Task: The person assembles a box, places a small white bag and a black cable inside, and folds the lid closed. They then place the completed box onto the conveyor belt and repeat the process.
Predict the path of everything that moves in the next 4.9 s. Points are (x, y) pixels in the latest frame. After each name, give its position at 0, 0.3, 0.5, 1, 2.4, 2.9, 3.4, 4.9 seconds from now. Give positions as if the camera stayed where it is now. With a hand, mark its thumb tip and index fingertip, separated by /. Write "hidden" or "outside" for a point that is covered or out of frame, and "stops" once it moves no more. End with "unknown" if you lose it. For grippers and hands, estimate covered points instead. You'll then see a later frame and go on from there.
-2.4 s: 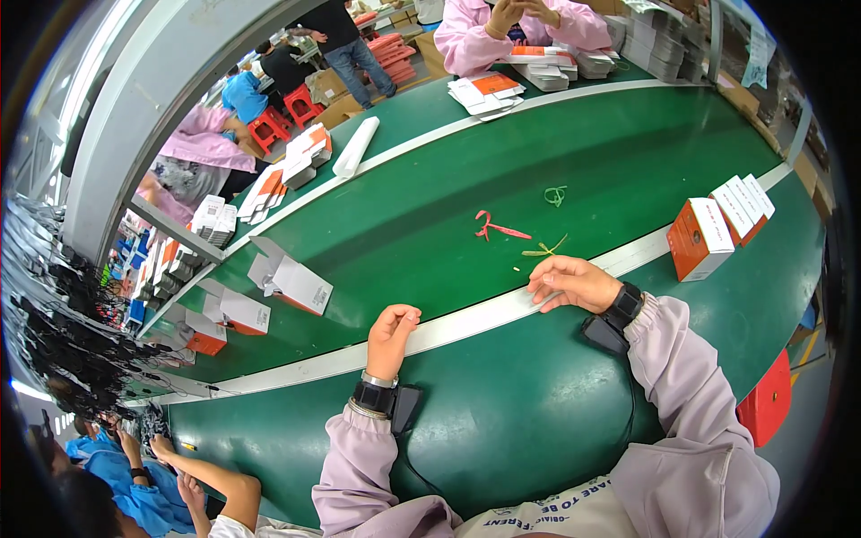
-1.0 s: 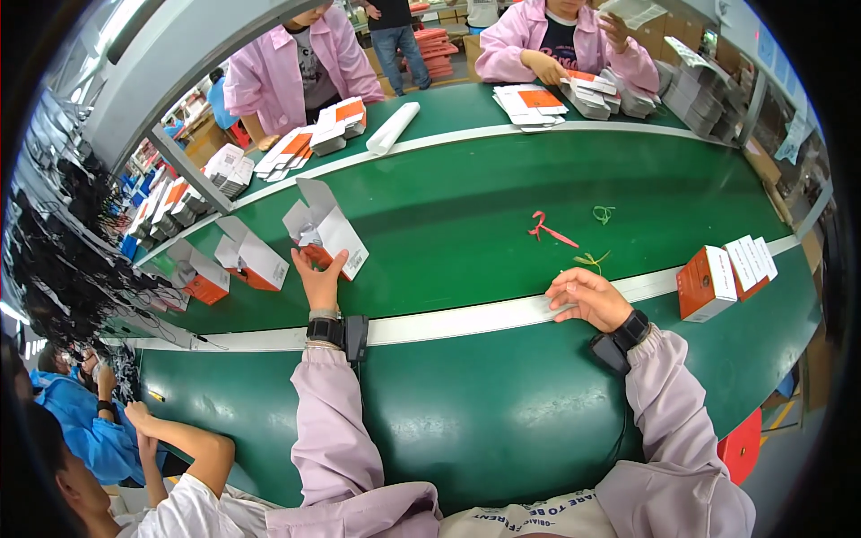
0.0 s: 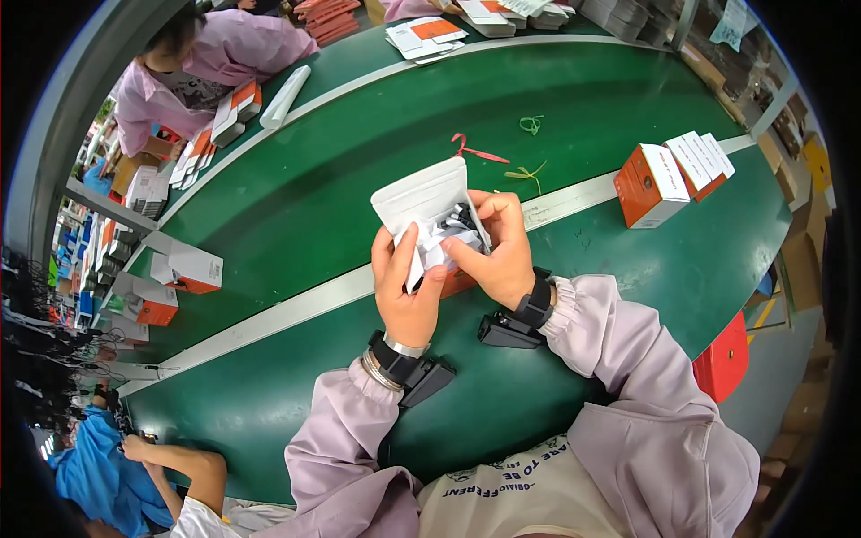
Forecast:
orange and white fan box: (441, 249) (426, 246) (418, 248) (404, 256) (369, 271) (534, 202) (613, 157) (595, 179)
orange and white fan box: (192, 269) (192, 269) (192, 269) (192, 269) (192, 269) (192, 269) (192, 269) (314, 279)
orange and white fan box: (651, 186) (651, 186) (651, 186) (651, 186) (651, 186) (651, 186) (664, 177) (633, 185)
left hand: (437, 261)/(408, 223) (422, 258)/(418, 224) (411, 260)/(401, 224) (402, 263)/(365, 221) (356, 282)/(349, 263) (236, 269)/(237, 259) (202, 280)/(191, 288) (360, 302)/(319, 240)
right hand: (445, 247)/(473, 214) (433, 262)/(438, 216) (429, 278)/(426, 226) (444, 257)/(432, 208) (423, 290)/(406, 277) (476, 235)/(485, 193) (588, 172)/(594, 158) (364, 297)/(359, 230)

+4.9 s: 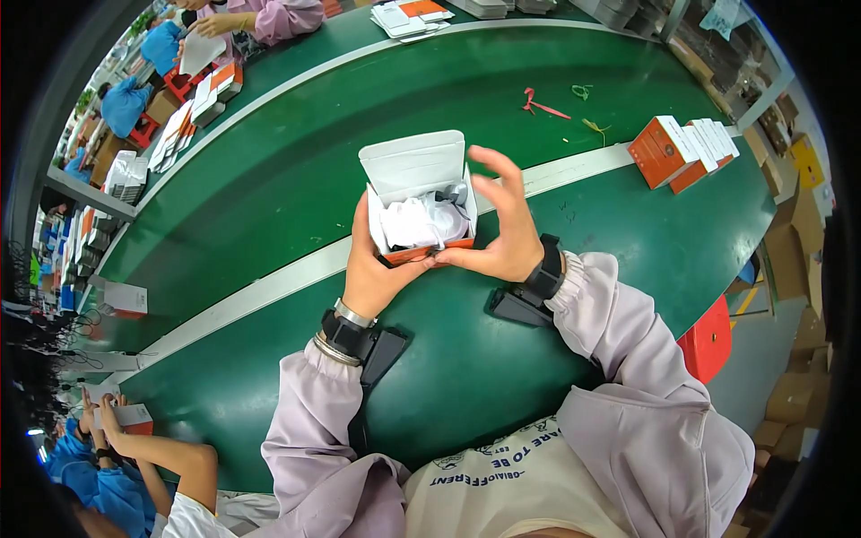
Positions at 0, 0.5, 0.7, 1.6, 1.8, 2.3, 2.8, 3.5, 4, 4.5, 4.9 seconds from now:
orange and white fan box: (662, 151) (662, 151) (662, 151) (662, 151) (662, 151) (662, 151) (662, 151) (662, 151) (662, 151) (662, 151) (682, 152)
orange and white fan box: (422, 222) (424, 229) (422, 229) (431, 228) (432, 231) (430, 225) (433, 238) (424, 241) (637, 130) (648, 138) (654, 144)
black cable: (420, 247) (452, 243) (441, 219) (430, 217) (437, 214) (452, 225) hidden hidden hidden hidden hidden
left hand: (432, 263)/(380, 196) (434, 271)/(394, 203) (436, 273)/(391, 204) (437, 279)/(387, 220) (435, 280)/(404, 227) (429, 278)/(412, 231) (426, 281)/(401, 257) (408, 281)/(405, 261) (351, 232)/(349, 217) (352, 232)/(348, 216) (341, 229)/(332, 216)
right hand: (446, 253)/(459, 175) (455, 249)/(452, 236) (460, 225)/(457, 210) (456, 230)/(451, 228) (463, 219)/(461, 204) (462, 208)/(449, 177) (452, 269)/(437, 238) (455, 286)/(433, 273) (593, 175)/(607, 152) (594, 152)/(621, 138) (617, 153)/(640, 149)

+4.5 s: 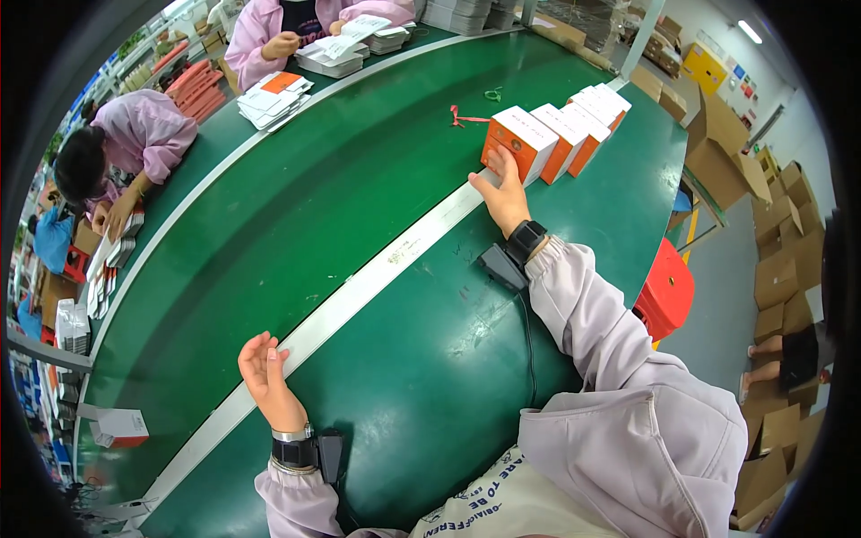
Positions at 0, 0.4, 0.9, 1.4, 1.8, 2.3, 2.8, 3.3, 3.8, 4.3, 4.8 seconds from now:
orange and white fan box: (120, 428) (120, 428) (120, 428) (119, 426) (124, 431) (202, 396) (283, 353) (302, 331) (313, 337) (317, 337) (322, 341)
left hand: (268, 351)/(259, 336) (259, 349)/(248, 337) (171, 406)/(160, 411) (143, 413)/(134, 443) (148, 411)/(130, 438) (272, 386)/(219, 391) (330, 367)/(259, 359) (321, 351)/(315, 339) (337, 354)/(302, 347) (339, 362)/(303, 349) (327, 366)/(324, 359)
right hand: (474, 175)/(499, 148) (502, 161)/(526, 145) (487, 175)/(484, 178) (483, 174)/(480, 180) (453, 195)/(452, 201) (425, 219)/(425, 219) (362, 340)/(339, 287) (345, 363)/(316, 316) (339, 349)/(334, 307) (348, 352)/(331, 328) (361, 361)/(341, 350)

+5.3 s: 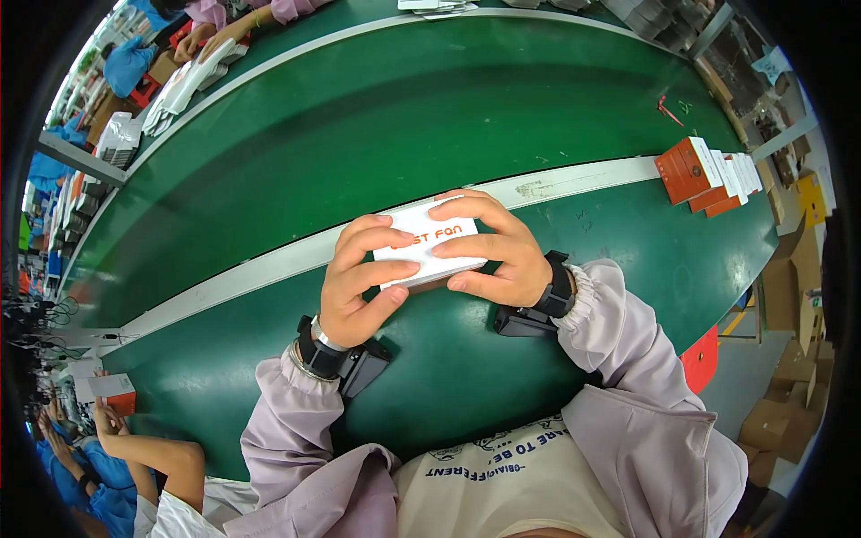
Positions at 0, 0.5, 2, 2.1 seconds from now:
orange and white fan box: (426, 245) (427, 247) (629, 158) (629, 158)
left hand: (410, 287)/(415, 270) (405, 294)/(410, 275) (258, 233)/(266, 231) (258, 237)/(266, 234)
right hand: (453, 284)/(439, 257) (456, 287)/(445, 274) (527, 161)/(526, 158) (524, 172)/(524, 172)

